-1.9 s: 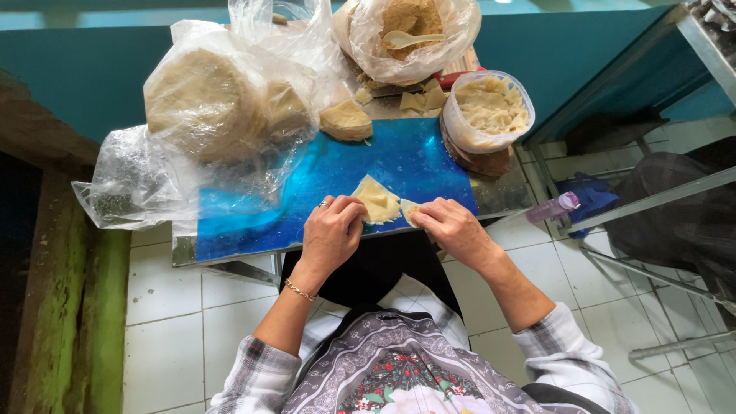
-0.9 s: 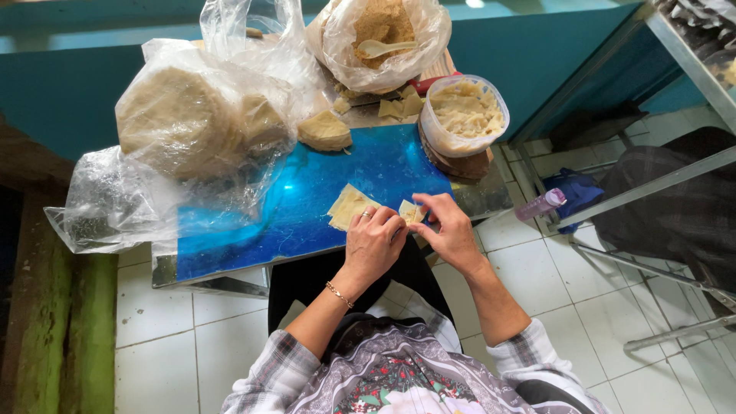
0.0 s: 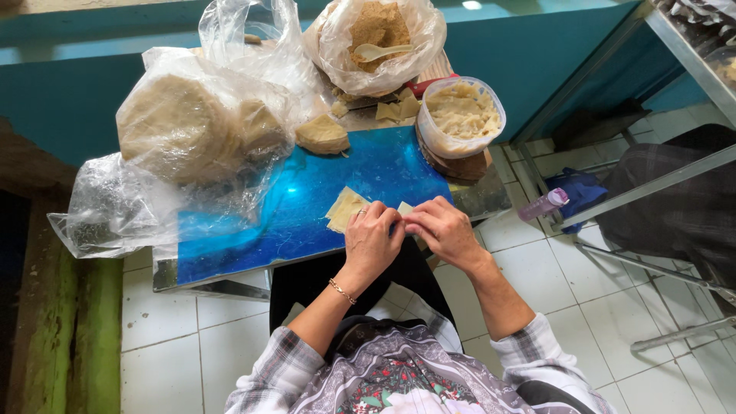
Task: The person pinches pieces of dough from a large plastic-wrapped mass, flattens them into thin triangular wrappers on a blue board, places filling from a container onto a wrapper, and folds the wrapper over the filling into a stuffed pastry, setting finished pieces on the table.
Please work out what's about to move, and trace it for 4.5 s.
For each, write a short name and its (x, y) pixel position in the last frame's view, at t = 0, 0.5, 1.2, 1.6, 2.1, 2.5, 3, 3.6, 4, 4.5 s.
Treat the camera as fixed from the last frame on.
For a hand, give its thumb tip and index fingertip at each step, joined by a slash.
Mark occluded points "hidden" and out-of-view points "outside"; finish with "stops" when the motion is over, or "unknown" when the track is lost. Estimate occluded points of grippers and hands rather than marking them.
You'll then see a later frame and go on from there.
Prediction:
triangular pastry wrapper: (405, 212) (404, 212) (407, 209) (411, 213) (407, 208) (405, 206) (405, 204) (408, 192) (344, 109) outside
left hand: (403, 222)/(398, 223) (404, 227)/(403, 222) (407, 220)/(407, 219) (409, 222)/(407, 220) (403, 216)/(406, 213) (402, 210)/(401, 199) (402, 205)/(397, 205) (405, 195)/(400, 195) (380, 180)/(377, 185) (341, 230)/(340, 224)
right hand: (409, 226)/(409, 218) (410, 215)/(416, 212) (418, 212)/(421, 209) (418, 224)/(422, 214) (412, 210)/(415, 208) (412, 219)/(411, 206) (410, 206)/(409, 202) (413, 200)/(411, 191) (390, 190)/(387, 177) (255, 8)/outside

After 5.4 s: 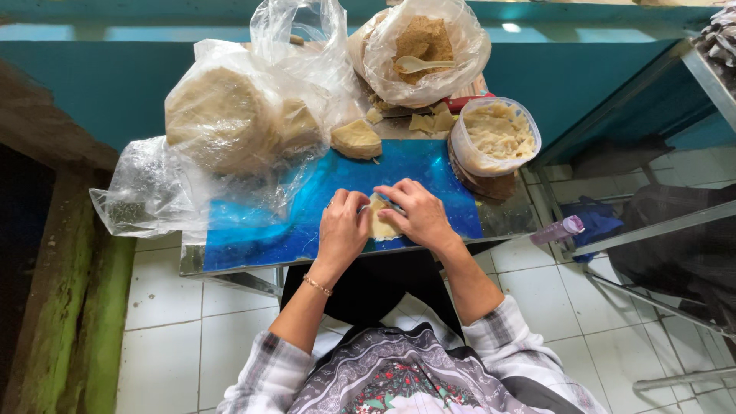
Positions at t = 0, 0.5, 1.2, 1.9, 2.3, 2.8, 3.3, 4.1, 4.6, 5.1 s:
small stack of triangular wrappers: (382, 219) (393, 214) (405, 176) stops
left hand: (368, 209)/(364, 203) (361, 215)/(362, 212) (360, 216)/(359, 216) (359, 216)/(359, 215) (357, 217)/(358, 216) (357, 218)/(360, 215) (357, 219)/(360, 217) (355, 221)/(357, 218) stops
right hand: (379, 214)/(378, 197) (412, 205)/(413, 197) (416, 167)/(416, 160) (441, 178)/(436, 177) (414, 195)/(414, 189) (499, 164)/(507, 155) (489, 164)/(490, 151) (408, 215)/(383, 196) (428, 57)/(424, 53) (436, 56)/(433, 59)

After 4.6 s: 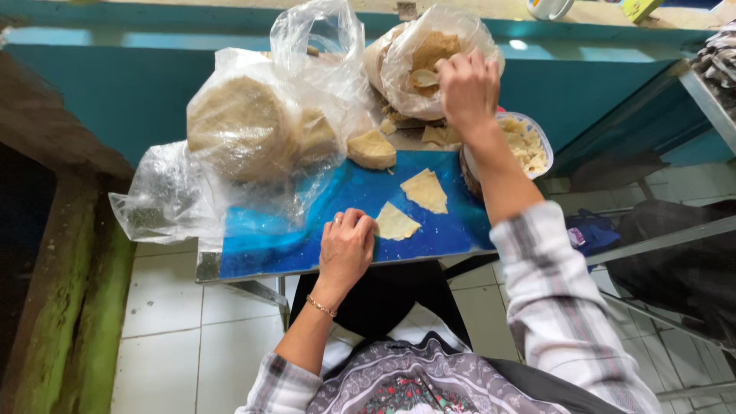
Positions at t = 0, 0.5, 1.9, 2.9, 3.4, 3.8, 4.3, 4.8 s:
white plastic spoon: (430, 78) (434, 82) (400, 224) (427, 86) stops
left hand: (369, 230)/(371, 227) (369, 235)/(372, 229) (372, 240)/(381, 230) (376, 233)/(367, 231) (382, 234)/(377, 226) (384, 240)/(383, 235) (383, 236)/(380, 236) (390, 247)/(386, 241)
right hand: (442, 72)/(438, 68) (447, 71)/(444, 73) (424, 230)/(413, 216) (408, 231)/(418, 224) (396, 228)/(401, 226) (392, 242)/(391, 225) (389, 241)/(396, 235) (389, 237)/(392, 234)

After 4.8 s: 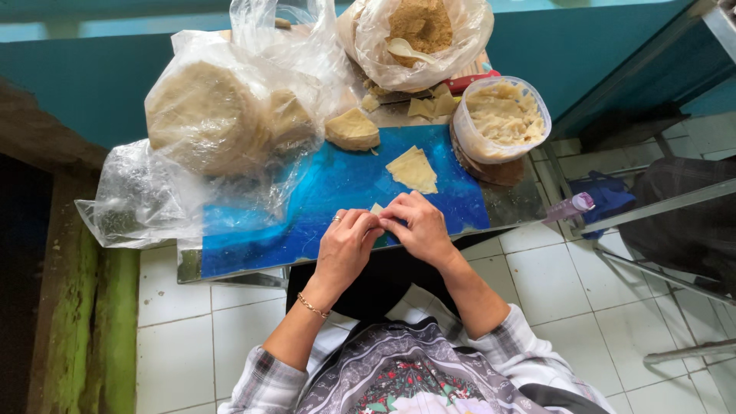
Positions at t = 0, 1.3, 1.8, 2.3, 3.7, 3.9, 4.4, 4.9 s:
triangular pastry wrapper: (377, 212) (377, 214) (364, 114) hidden hidden hidden hidden hidden
triangular pastry wrapper: hidden hidden hidden hidden (418, 162) (375, 197) (374, 207) (374, 207)
left hand: (380, 231)/(375, 225) (368, 222)/(373, 209) (347, 189)/(341, 174) (355, 202)/(355, 199) (358, 199)/(359, 193) (379, 223)/(376, 208) (373, 228)/(372, 221) (365, 227)/(364, 220)
right hand: (380, 219)/(383, 216) (384, 221)/(380, 198) (381, 118)/(377, 112) (369, 147)/(378, 136) (423, 159)/(423, 157) (386, 218)/(382, 208) (494, 149)/(508, 133) (377, 224)/(370, 187)

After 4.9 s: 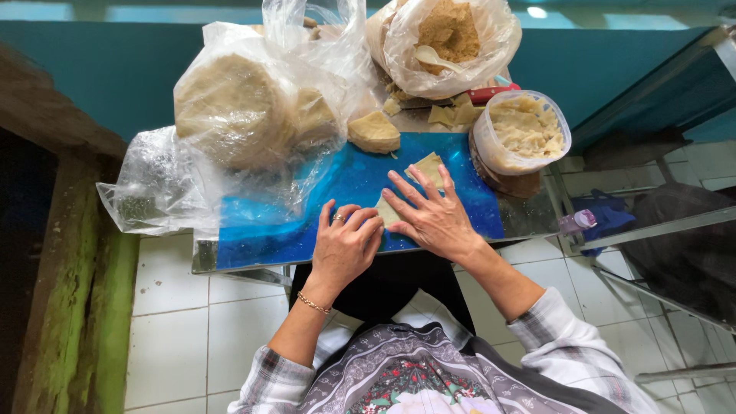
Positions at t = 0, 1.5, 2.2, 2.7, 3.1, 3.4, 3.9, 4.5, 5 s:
white plastic spoon: (435, 59) (433, 63) (401, 205) (399, 207) (430, 117) (430, 43) (429, 69) stops
left hand: (378, 231)/(378, 224) (379, 231)/(376, 225) (372, 224)/(377, 210) (380, 234)/(387, 217) (382, 233)/(386, 209) (364, 222)/(361, 213) (368, 225)/(357, 218) (370, 221)/(362, 220) (379, 223)/(375, 215)
right hand: (389, 228)/(385, 192) (453, 46)/(452, 57) (414, 199)/(416, 198) (415, 209)/(412, 199) (451, 122)/(448, 122) (443, 28)/(445, 22) (415, 206)/(422, 200) (403, 219)/(413, 213) (404, 221)/(412, 214)

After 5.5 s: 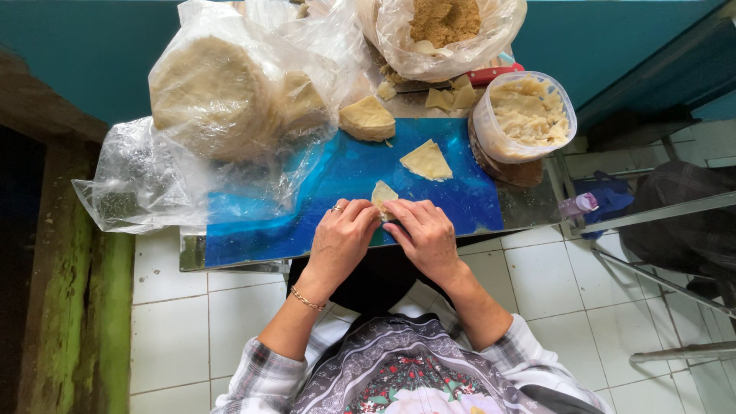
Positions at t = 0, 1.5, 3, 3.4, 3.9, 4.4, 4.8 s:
triangular pastry wrapper: hidden hidden hidden hidden (436, 150) (449, 151) (381, 179)
left hand: (377, 221)/(373, 216) (376, 189)/(375, 191) (364, 174)/(363, 166) (372, 180)/(371, 173) (412, 193)/(416, 168) (419, 192)/(419, 166) (369, 202)/(372, 184)
right hand: (386, 224)/(388, 203) (385, 197)/(388, 192) outside (422, 171)/(428, 165) (442, 148)/(441, 149) (459, 145)/(458, 145) (380, 199)/(382, 189)

